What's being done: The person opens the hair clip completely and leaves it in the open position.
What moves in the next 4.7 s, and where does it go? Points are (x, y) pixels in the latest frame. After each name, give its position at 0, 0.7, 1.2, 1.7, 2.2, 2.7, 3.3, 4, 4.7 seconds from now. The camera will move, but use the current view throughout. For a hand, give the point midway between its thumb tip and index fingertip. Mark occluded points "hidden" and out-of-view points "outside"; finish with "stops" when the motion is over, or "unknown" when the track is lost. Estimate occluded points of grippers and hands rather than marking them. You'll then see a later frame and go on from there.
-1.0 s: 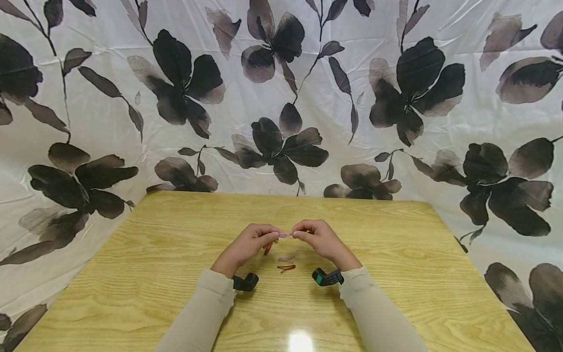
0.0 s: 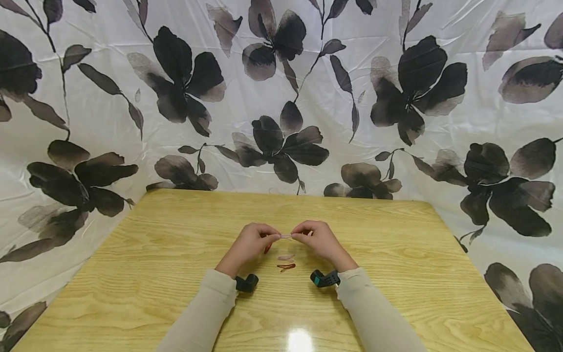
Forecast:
light pink hair clip: (286, 237) (285, 241) (284, 245) (284, 249) stops
left hand: (273, 235) (272, 243) (272, 245) (271, 248) (271, 250) (270, 250) (267, 248) (261, 244) (255, 249)
right hand: (283, 234) (282, 238) (282, 242) (281, 243) (281, 245) (281, 246) (280, 243) (272, 236) (265, 236)

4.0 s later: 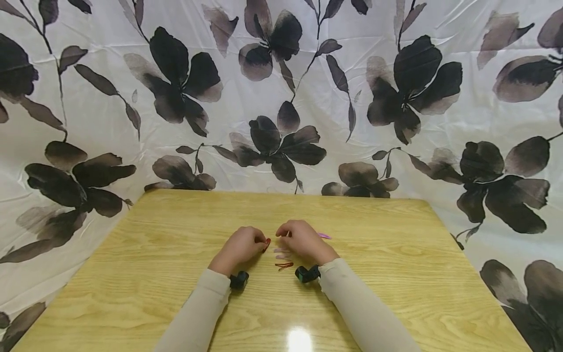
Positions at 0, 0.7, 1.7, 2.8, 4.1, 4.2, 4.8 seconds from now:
dark red hair clip: (266, 245) (266, 246) (266, 245) (271, 234) (276, 231) stops
left hand: (259, 244) (253, 248) (254, 251) (259, 237) (263, 230) stops

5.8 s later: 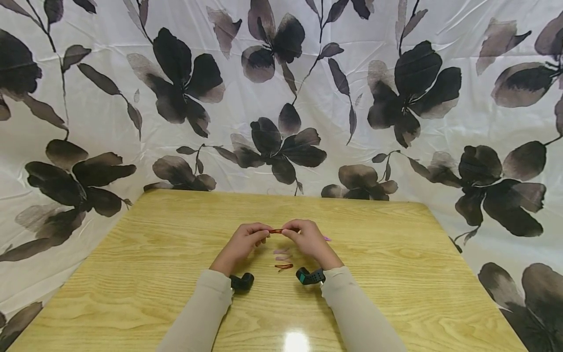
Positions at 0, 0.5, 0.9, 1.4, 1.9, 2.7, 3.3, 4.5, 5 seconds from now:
dark red hair clip: (275, 231) (276, 232) (275, 233) (277, 232) (278, 232) (278, 236) (278, 239) stops

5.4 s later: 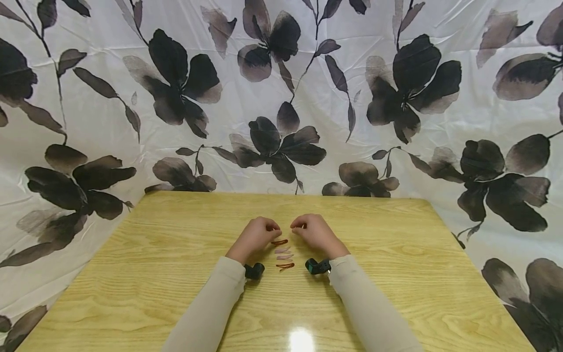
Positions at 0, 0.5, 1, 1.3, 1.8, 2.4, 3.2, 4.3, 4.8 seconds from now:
bright pink hair clip: hidden (310, 236) (310, 236) (310, 236) (310, 236) (311, 237) (312, 239) (305, 226) (300, 223)
left hand: (274, 231) (283, 229) (292, 227) (296, 227) (298, 229) (298, 233) (296, 236) (289, 224) (286, 223)
right hand: (284, 227) (291, 222) (299, 225) (303, 228) (307, 237) (309, 241) (310, 241) (302, 227) (298, 223)

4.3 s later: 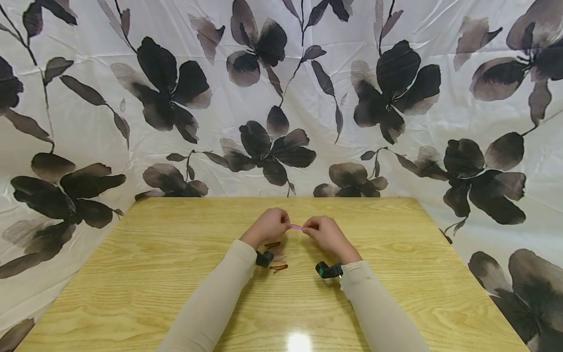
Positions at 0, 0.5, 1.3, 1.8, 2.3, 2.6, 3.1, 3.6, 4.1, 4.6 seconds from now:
bright pink hair clip: (296, 227) (292, 225) (286, 226) (283, 230) stops
left hand: (281, 226) (278, 225) (274, 226) (272, 229) stops
right hand: (294, 228) (290, 225) (283, 225) (280, 229) (281, 229) (281, 229) (282, 229) (282, 228) (282, 228) (278, 231)

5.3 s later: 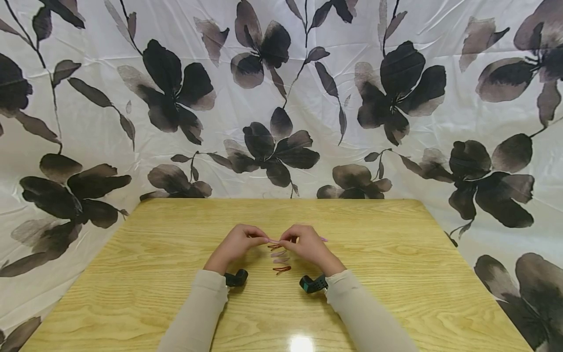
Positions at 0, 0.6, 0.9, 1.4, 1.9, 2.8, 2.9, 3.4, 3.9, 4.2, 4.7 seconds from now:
bright pink hair clip: (274, 242) (267, 249) (265, 252) (263, 257) (262, 260) (262, 261) (262, 262) (263, 262) (263, 262) (263, 262) hidden
left hand: (262, 239) (255, 244) (253, 247) (251, 253) (249, 257) (249, 258) (249, 257) (250, 254) (263, 248) (272, 240) (284, 234)
right hand: (271, 242) (265, 250) (263, 253) (262, 256) (260, 261) (261, 262) (261, 262) (261, 260) (266, 251) (273, 244) (286, 236)

